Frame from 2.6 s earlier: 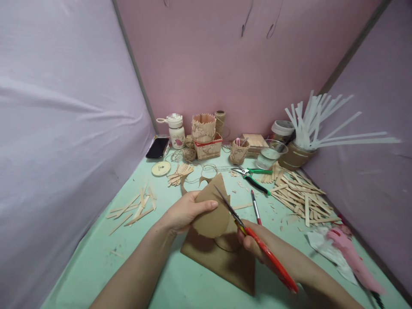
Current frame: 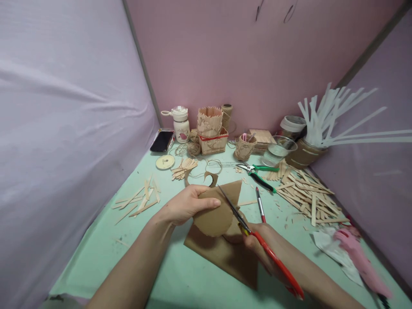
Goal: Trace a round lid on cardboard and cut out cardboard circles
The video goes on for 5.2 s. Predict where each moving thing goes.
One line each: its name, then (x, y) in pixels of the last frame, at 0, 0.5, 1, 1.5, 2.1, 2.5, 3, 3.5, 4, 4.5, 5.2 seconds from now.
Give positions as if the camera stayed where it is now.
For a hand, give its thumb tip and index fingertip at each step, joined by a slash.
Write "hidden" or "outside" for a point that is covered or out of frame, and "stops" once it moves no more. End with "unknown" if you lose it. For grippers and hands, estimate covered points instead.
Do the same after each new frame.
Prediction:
red and yellow scissors: hidden (247, 216) (247, 218) (249, 221) (249, 221) (249, 221) (246, 218) (246, 223) (247, 222) (247, 222) (246, 227)
brown cardboard circle: (213, 213) (218, 195) (217, 196) (220, 202) (220, 203) (220, 203) (216, 201) (216, 206) (217, 207) (214, 209) (214, 215)
triangular cardboard offcut: (235, 188) (244, 180) (247, 182) (251, 188) (251, 190) (251, 192) (247, 192) (248, 198) (248, 200) (246, 204) (245, 213)
left hand: (223, 202)/(222, 204) (223, 185)/(223, 184) (225, 188)/(223, 186) (227, 192)/(226, 191) (228, 192)/(228, 192) (227, 193)/(227, 190) (222, 186)/(224, 188) (225, 193)/(226, 194) (225, 195)/(226, 196) (225, 196)/(224, 199) (225, 203)/(225, 206)

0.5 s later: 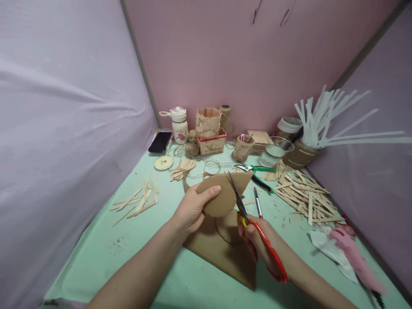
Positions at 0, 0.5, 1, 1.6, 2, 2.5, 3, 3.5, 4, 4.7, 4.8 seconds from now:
red and yellow scissors: (245, 216) (245, 219) (247, 221) (247, 222) (248, 221) (245, 219) (245, 223) (246, 223) (246, 223) (245, 227) (245, 228)
brown cardboard circle: (217, 196) (216, 197) (219, 202) (219, 203) (219, 204) (215, 202) (215, 207) (215, 208) (213, 209) (213, 215) (213, 215)
triangular cardboard offcut: (243, 180) (246, 182) (249, 188) (250, 191) (249, 192) (245, 193) (247, 198) (247, 201) (245, 205) (244, 214) (244, 213)
left hand: (222, 186)/(222, 184) (223, 189)/(222, 187) (226, 193)/(225, 192) (227, 193)/(227, 192) (226, 194)/(226, 191) (221, 187)/(222, 188) (224, 193)/(225, 194) (224, 195)/(225, 197) (224, 197)/(222, 199) (223, 204)/(223, 207) (225, 206)/(225, 208)
right hand: (248, 225)/(241, 238) (257, 229)/(232, 230) (261, 235)/(237, 234) (253, 231)/(238, 241) (248, 226)/(248, 244) (240, 227)/(249, 239) (261, 232)/(235, 234) (255, 231)/(239, 243) (241, 228)/(256, 245) (252, 236)/(241, 247) unknown

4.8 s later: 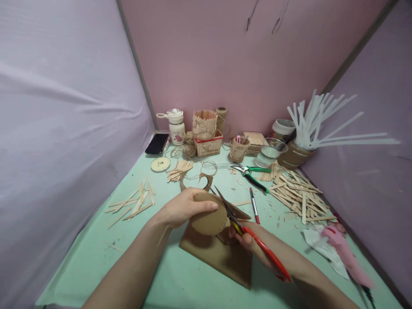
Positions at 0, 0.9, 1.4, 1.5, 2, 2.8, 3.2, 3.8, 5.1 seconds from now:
red and yellow scissors: (240, 227) (242, 230) (241, 226) (246, 220) (243, 218) (243, 218) (244, 218) (256, 203) (256, 203)
brown cardboard circle: (209, 215) (210, 217) (206, 214) (212, 201) (213, 200) (215, 205) (214, 207) (221, 213) (222, 203)
triangular cardboard offcut: (239, 213) (240, 215) (236, 213) (242, 205) (244, 209) (245, 208) (236, 202) (224, 193) (224, 193)
left hand: (220, 205)/(220, 208) (221, 209)/(220, 210) (217, 203)/(216, 203) (218, 195)/(218, 194) (220, 191)/(220, 189) (224, 197)/(225, 194) (222, 198)/(223, 197) (233, 210)/(230, 205) (226, 195)/(226, 192)

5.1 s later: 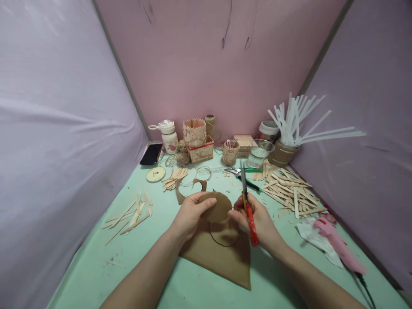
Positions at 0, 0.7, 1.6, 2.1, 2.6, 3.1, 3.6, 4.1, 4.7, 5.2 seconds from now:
red and yellow scissors: (247, 203) (232, 213) (235, 218) (234, 209) (245, 200) (234, 209) (234, 211) (235, 215) (237, 217) (235, 220)
brown cardboard circle: (215, 207) (206, 215) (207, 219) (212, 228) (218, 203) (209, 210) (207, 213) (206, 214) stops
left hand: (217, 198)/(218, 196) (208, 214)/(218, 209) (214, 215)/(220, 211) (220, 218)/(220, 215) (214, 204)/(217, 202) (211, 202)/(213, 200) (210, 205)/(211, 201) (210, 208)/(212, 204) (211, 211)/(212, 208) (212, 214)/(214, 211)
right hand: (228, 211)/(238, 208) (228, 231)/(236, 218) (231, 229)/(241, 226) (221, 221)/(232, 218) (225, 206)/(237, 208) (223, 228)/(235, 216) (227, 235)/(239, 218) (230, 236)/(241, 226) (235, 229)/(244, 228) (232, 229)/(242, 229)

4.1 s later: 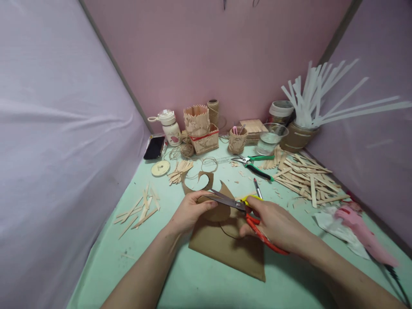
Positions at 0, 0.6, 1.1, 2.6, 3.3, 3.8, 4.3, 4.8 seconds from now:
red and yellow scissors: (245, 208) (247, 210) (245, 212) (261, 184) (278, 173) (370, 135) (262, 158) (241, 177)
brown cardboard circle: (214, 209) (213, 210) (214, 212) (231, 194) (247, 180) (290, 146) (225, 173) (214, 186)
cardboard scrap with round cutout: (189, 191) (189, 191) (189, 191) (189, 191) (207, 183) (203, 196) hidden hidden
triangular cardboard offcut: (225, 191) (225, 191) (225, 191) (225, 191) (225, 191) (239, 184) hidden hidden
left hand: (218, 202)/(220, 197) (219, 205)/(221, 201) (221, 209)/(222, 204) (205, 183)/(221, 192) (215, 195)/(211, 183) (244, 196)/(243, 204) outside (210, 184)/(210, 180)
right hand: (241, 229)/(252, 219) (246, 222)/(256, 221) (243, 222)/(254, 221) (242, 191)/(253, 192) (256, 179)/(268, 180) (311, 149)/(327, 148) (235, 171)/(254, 168) (225, 182)/(236, 184)

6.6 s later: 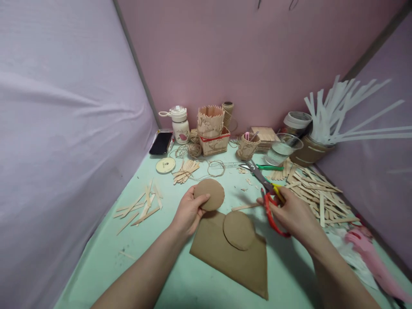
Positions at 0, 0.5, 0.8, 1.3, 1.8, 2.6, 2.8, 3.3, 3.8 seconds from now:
red and yellow scissors: (268, 187) (278, 188) (260, 199) (244, 223) (265, 213) (263, 215) (263, 215) (262, 211) hidden
brown cardboard circle: (209, 195) (217, 203) (213, 196) (210, 194) (239, 175) (236, 175) (237, 175) (230, 170) (220, 192)
left hand: (211, 193)/(205, 185) (220, 201)/(215, 189) (215, 194)/(212, 186) (212, 190)/(209, 177) (246, 172)/(237, 160) (245, 171)/(234, 159) (245, 172)/(234, 159) (238, 166)/(228, 154) (226, 187)/(220, 177)
right hand: (259, 198)/(271, 201) (267, 197)/(279, 203) (253, 207)/(248, 210) (249, 251)/(234, 237) (276, 237)/(245, 221) (268, 246)/(247, 229) (268, 243)/(248, 229) (258, 232)/(252, 223) unknown

